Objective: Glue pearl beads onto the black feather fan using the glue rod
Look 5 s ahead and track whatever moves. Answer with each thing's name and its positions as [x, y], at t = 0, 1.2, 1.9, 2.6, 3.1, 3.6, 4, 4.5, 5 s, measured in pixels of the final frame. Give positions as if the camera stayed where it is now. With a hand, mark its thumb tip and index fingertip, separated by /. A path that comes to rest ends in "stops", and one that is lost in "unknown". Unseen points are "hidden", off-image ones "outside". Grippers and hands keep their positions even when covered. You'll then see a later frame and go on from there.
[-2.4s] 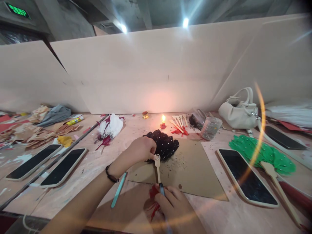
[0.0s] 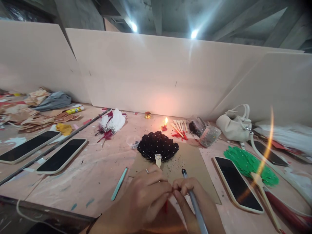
translucent glue rod with black tip: [195, 203] [187, 122] [179, 122] [221, 200] [211, 206] [201, 207] [197, 204] stops
small pearl bead: hidden hidden hidden [171, 182] [178, 189] [175, 187] stops
left hand: [169, 189]/[168, 200] [147, 180]/[146, 186] [145, 181]/[145, 185] [172, 181]/[170, 186] [179, 188]/[177, 193] [176, 188]/[176, 190] stops
right hand: [176, 187]/[182, 199] [172, 119]/[173, 118] [170, 118]/[170, 118] [192, 186]/[197, 185] [188, 193]/[194, 195] [184, 198]/[190, 199] [179, 196]/[189, 200] [179, 197]/[188, 202] [178, 195]/[186, 200]

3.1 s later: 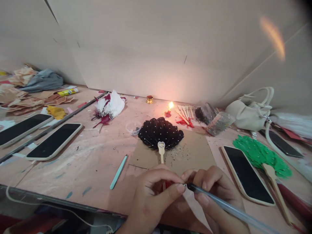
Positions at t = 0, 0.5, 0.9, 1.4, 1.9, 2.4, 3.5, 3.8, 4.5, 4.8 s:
translucent glue rod with black tip: [230, 209] [217, 209] [212, 207] [211, 207] [212, 207] [210, 207] [214, 194] [170, 200] [163, 195] [162, 197]
small pearl bead: [185, 185] [182, 182] [182, 182] [181, 181] [180, 181] [178, 178] hidden hidden hidden hidden
left hand: [187, 185]/[184, 188] [182, 183]/[182, 186] [183, 183]/[183, 185] [182, 183]/[182, 187] [181, 182]/[180, 185] [179, 179]/[178, 185] [174, 182]/[175, 193] [164, 150]/[163, 157] [162, 144]/[160, 149] [161, 144]/[159, 148]
right hand: [199, 191]/[204, 192] [193, 196]/[202, 198] [188, 195]/[200, 200] [188, 196]/[198, 201] [185, 192]/[197, 200] [186, 195]/[196, 203] [196, 179]/[192, 160] [160, 198]/[155, 187] [162, 189]/[152, 183] [161, 189]/[152, 184]

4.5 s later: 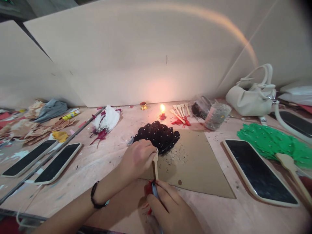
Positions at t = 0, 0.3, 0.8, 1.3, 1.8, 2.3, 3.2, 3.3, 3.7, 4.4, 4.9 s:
translucent glue rod with black tip: [158, 207] [157, 209] [159, 213] [159, 213] [159, 216] [159, 217] [159, 217] [159, 217] [160, 216] stops
left hand: [155, 151]/[155, 156] [155, 151]/[155, 155] [154, 151]/[154, 155] [154, 151]/[154, 156] [155, 151]/[154, 157] [155, 150]/[152, 159] [149, 159]/[152, 164] [149, 159]/[152, 164] [154, 151]/[154, 157] [156, 151]/[157, 155] [154, 153]/[155, 158]
right hand: [157, 200]/[147, 195] [156, 200]/[147, 196] [154, 204]/[146, 195] [152, 204]/[146, 196] [152, 203]/[147, 194] [152, 205]/[147, 194] [152, 206]/[145, 191] [152, 206]/[145, 193] [153, 205]/[147, 195] [155, 205]/[148, 198] [158, 209]/[147, 195]

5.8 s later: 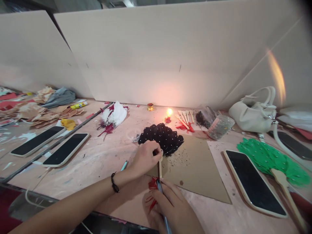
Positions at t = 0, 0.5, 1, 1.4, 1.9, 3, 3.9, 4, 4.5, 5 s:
translucent glue rod with black tip: [163, 207] [163, 204] [164, 208] [164, 209] [166, 210] [207, 205] [227, 202] [234, 191] [192, 116] [183, 115]
left hand: [158, 153]/[159, 157] [153, 143]/[156, 149] [156, 147]/[156, 154] [155, 146]/[158, 151] [162, 148]/[161, 153] [169, 169]/[165, 176] [163, 176]/[161, 184] [162, 175]/[160, 183] [159, 171]/[158, 181] [158, 172]/[158, 181]
right hand: [158, 206]/[150, 193] [159, 205]/[150, 193] [161, 206]/[150, 195] [161, 207]/[150, 195] [161, 203]/[152, 196] [183, 178]/[187, 165] [204, 181]/[195, 171] [221, 171]/[192, 156] [177, 107]/[178, 109] [172, 111]/[174, 110]

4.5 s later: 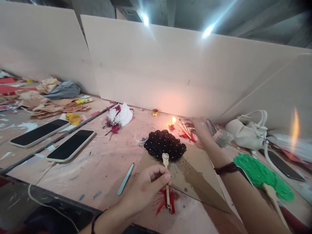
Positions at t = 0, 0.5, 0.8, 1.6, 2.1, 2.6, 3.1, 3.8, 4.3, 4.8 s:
translucent glue rod with black tip: [197, 126] [188, 124] [187, 125] [222, 160] [234, 215] [230, 220] [227, 218] [229, 220] [232, 218] [208, 213]
small pearl bead: hidden hidden hidden hidden [191, 191] [192, 195] [191, 195] [193, 196] [196, 204] hidden
left hand: [175, 173]/[170, 184] [175, 174]/[169, 184] [175, 174]/[169, 184] [176, 172]/[172, 182] [191, 185]/[187, 197] [191, 190]/[191, 199] [192, 191]/[192, 202] [190, 192]/[191, 205] [193, 199]/[194, 210] [170, 171]/[167, 180]
right hand: [185, 117]/[185, 118] [178, 119]/[179, 119] [178, 119]/[179, 118] [200, 154]/[202, 157] [208, 198]/[218, 197] [211, 207]/[219, 211] [208, 206]/[218, 213] [211, 208]/[221, 214] [210, 202]/[222, 209] [190, 204]/[194, 202]

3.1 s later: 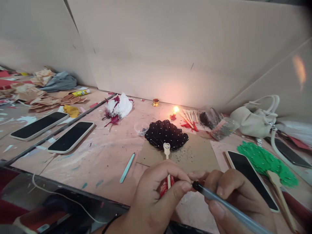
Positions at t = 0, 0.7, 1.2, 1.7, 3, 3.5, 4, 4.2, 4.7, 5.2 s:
translucent glue rod with black tip: [231, 209] [233, 210] [235, 207] [208, 200] [170, 193] [169, 193] [167, 193] [165, 191] [166, 189] [167, 189]
small pearl bead: [192, 184] [193, 185] [196, 192] hidden hidden hidden hidden hidden hidden hidden
left hand: [192, 181]/[192, 191] [191, 181]/[191, 193] [193, 188]/[194, 199] [169, 160]/[167, 169] [166, 139]/[163, 144] [165, 137]/[163, 144] [162, 138]/[163, 145] [161, 138]/[161, 144] stops
right hand: [210, 196]/[220, 203] [212, 198]/[223, 204] [211, 192]/[224, 198] [190, 192]/[194, 189] [169, 187]/[160, 180] [167, 187]/[158, 180] [163, 188]/[156, 179] [160, 190]/[154, 181] [162, 186]/[156, 179] [164, 187]/[158, 181]

